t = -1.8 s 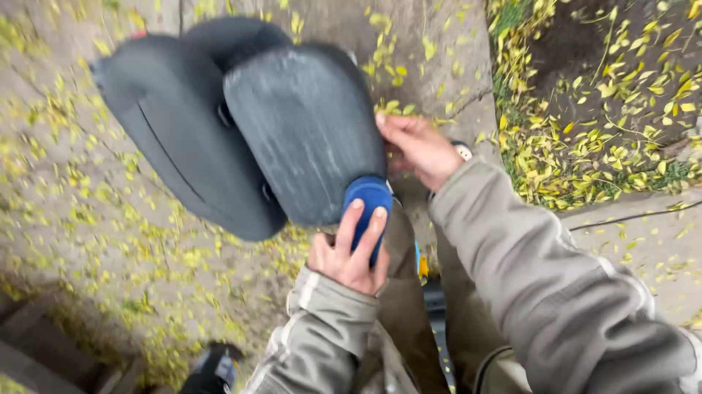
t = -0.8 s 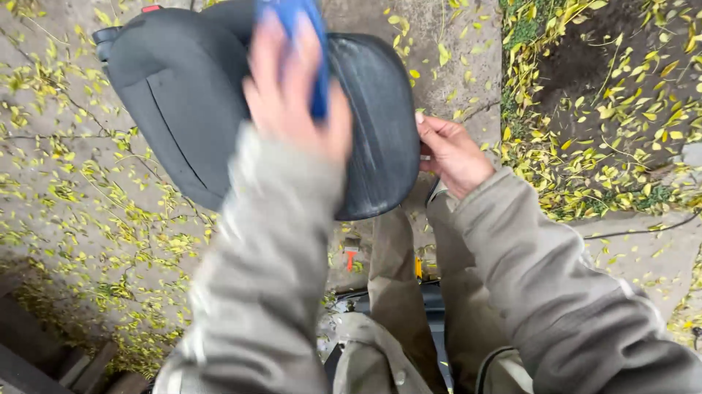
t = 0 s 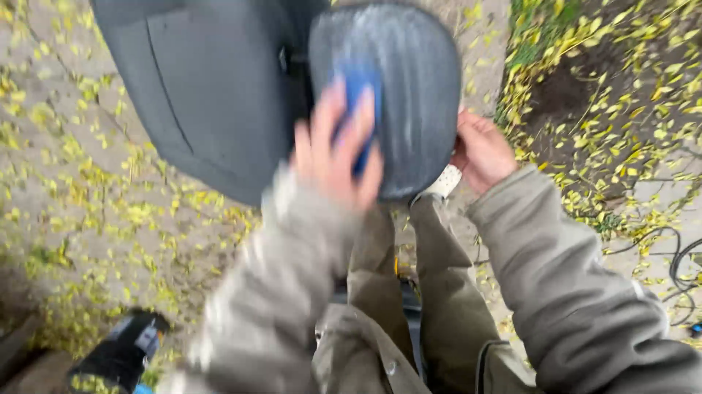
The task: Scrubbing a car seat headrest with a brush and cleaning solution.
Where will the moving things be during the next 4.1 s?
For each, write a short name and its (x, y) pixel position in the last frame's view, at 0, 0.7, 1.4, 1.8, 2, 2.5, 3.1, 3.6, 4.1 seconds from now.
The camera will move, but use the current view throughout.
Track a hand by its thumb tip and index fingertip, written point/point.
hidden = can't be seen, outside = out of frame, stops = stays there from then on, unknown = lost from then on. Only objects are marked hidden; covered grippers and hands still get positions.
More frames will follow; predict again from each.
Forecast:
blue scrub brush: (355, 115) (355, 173) (332, 29) (332, 34) (346, 193) (333, 159) (312, 18) outside (294, 21)
left hand: (374, 145)/(367, 95) (367, 201)/(363, 157) (355, 68)/(336, 15) (354, 80)/(335, 26) (357, 204)/(350, 165) (349, 166)/(336, 117) (329, 58)/outside (350, 49)/(379, 8) (317, 62)/(349, 23)

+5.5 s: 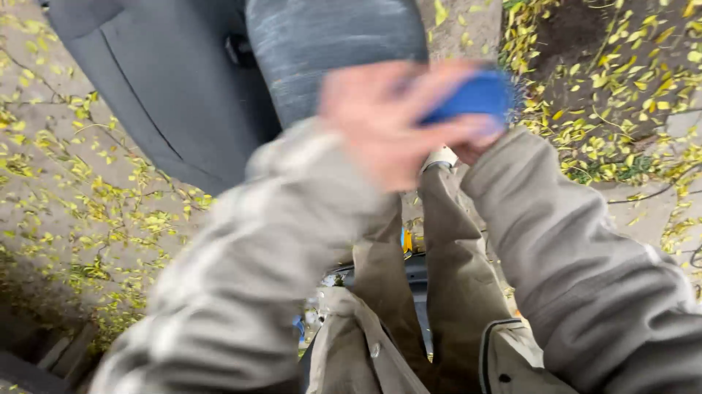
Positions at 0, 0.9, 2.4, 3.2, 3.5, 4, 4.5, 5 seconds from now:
blue scrub brush: (455, 101) (462, 149) (323, 204) (292, 196) (265, 27) (298, 12) (388, 178) (442, 130)
left hand: (340, 134)/(379, 114) (437, 191)/(498, 159) (341, 216)/(353, 202) (311, 204)/(297, 184) (289, 58)/(286, 3) (295, 82)/(313, 18) (372, 208)/(410, 192) (418, 152)/(455, 148)
right hand: (421, 82)/(401, 94) (443, 75)/(417, 81) (441, 57)/(422, 67) (442, 55)/(421, 67) (449, 68)/(428, 75) (434, 80)/(411, 86) (430, 70)/(406, 88) (476, 108)/(426, 100)

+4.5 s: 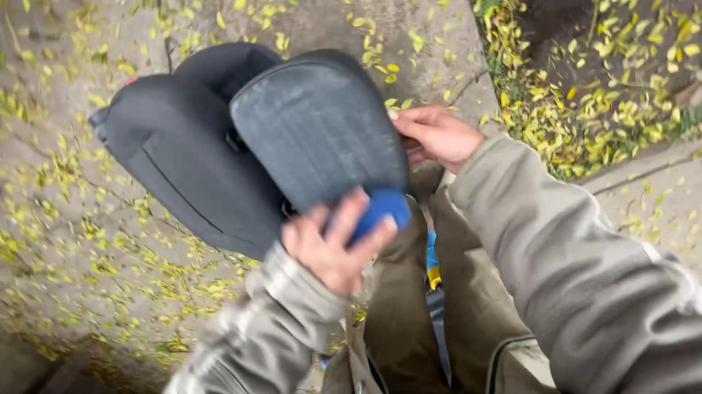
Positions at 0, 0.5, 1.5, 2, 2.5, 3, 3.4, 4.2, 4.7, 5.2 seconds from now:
blue scrub brush: (371, 217) (412, 162) (471, 249) (469, 261) (501, 299) (589, 289) (604, 266) (598, 258) (595, 255) (558, 258)
blue and yellow pump sprayer: (432, 263) (432, 262) (431, 262) (431, 256) (547, 213) outside (648, 190) (648, 90) (515, 94) (592, 154)
left hand: (365, 245)/(392, 225) (395, 186)/(429, 173) (467, 266)/(477, 251) (468, 281)/(479, 262) (503, 327)/(512, 301) (609, 320)/(604, 289) (636, 296)/(619, 265) (634, 287)/(615, 254) (633, 280)/(609, 248) (594, 281)/(570, 253)
right hand: (397, 108)/(383, 127) (448, 129)/(403, 132) (427, 289)/(459, 276) (446, 273)/(446, 262) (543, 242)/(550, 226) outside outside/(674, 162) outside outside outside

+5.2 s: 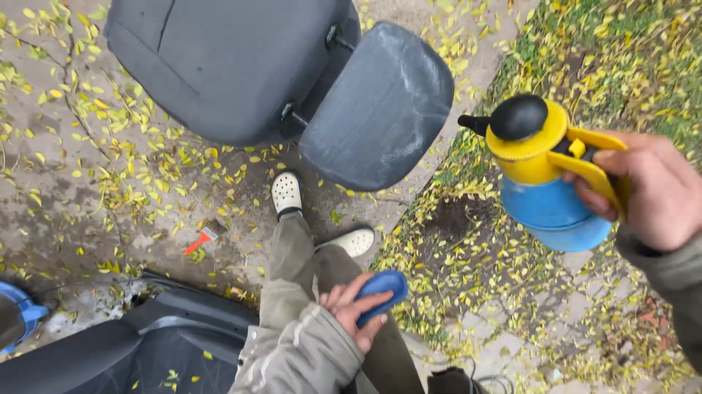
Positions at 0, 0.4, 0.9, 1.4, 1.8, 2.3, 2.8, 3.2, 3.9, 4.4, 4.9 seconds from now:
blue scrub brush: (378, 295) (369, 299) (355, 310) (280, 282) (271, 229) (282, 213) (294, 155) (296, 150) (351, 195) (305, 150) (317, 149)
blue and yellow pump sprayer: (540, 175) (483, 252) (386, 275) (320, 256) (362, 263) (302, 177) (313, 159) stops
left hand: (383, 325)/(389, 297) (373, 327)/(380, 300) (357, 340)/(363, 314) (291, 300)/(284, 274) (270, 230)/(252, 208) (265, 220)/(268, 205) (310, 170)/(290, 151) (309, 154)/(290, 146) (366, 199)/(343, 191) (316, 157)/(302, 146) (330, 160)/(322, 145)
right hand: (612, 157)/(571, 173) (542, 274)/(514, 273) (422, 301)/(400, 292) (339, 290)/(326, 282) (363, 288)/(373, 273) (328, 196)/(326, 184) (373, 181)/(379, 154) (413, 102)/(416, 87) (367, 123)/(373, 93) (372, 129)/(381, 104) (373, 131)/(385, 104)

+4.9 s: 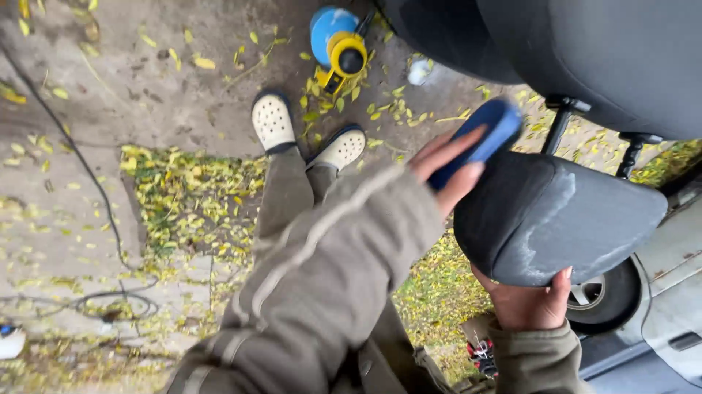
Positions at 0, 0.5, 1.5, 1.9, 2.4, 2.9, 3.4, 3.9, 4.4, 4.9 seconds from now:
blue scrub brush: (476, 144) (431, 225) (518, 167) (490, 258) (500, 211) (474, 209) (503, 264) (581, 292) (556, 285) (514, 255)
left hand: (477, 182)/(476, 144) (427, 237)/(428, 204) (524, 201)/(522, 152) (514, 278)/(487, 249) (525, 229)/(498, 202) (497, 235)/(475, 207) (514, 282)/(493, 248) (586, 293)/(548, 272) (575, 295)/(544, 277) (548, 262)/(509, 247)
right hand: (570, 268)/(536, 214) (571, 265)/(537, 213) (600, 295)/(549, 251) (622, 255)/(580, 223) (648, 243)/(594, 223) (656, 243)/(594, 227) (669, 231)/(608, 210) (653, 269)/(589, 212) (662, 244)/(595, 202) (661, 226)/(604, 193)

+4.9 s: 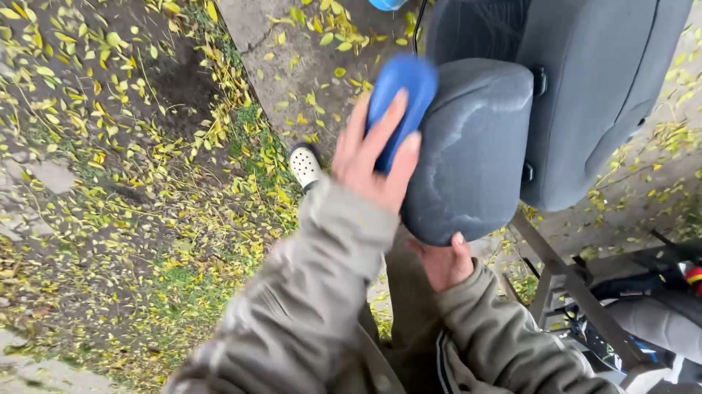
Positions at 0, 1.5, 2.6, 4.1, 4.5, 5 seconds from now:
blue scrub brush: (398, 112) (524, 63) (417, 246) (411, 214) (430, 224) (426, 220)
left hand: (415, 143)/(404, 96) (497, 108)/(548, 60) (434, 262)/(412, 237) (438, 219)/(401, 208) (457, 228)/(422, 224) (454, 216)/(426, 224)
right hand: (460, 240)/(435, 212) (437, 239)/(419, 221) (483, 214)/(448, 195) (535, 147)/(525, 143) (546, 119)/(543, 115) (563, 85)/(550, 76)

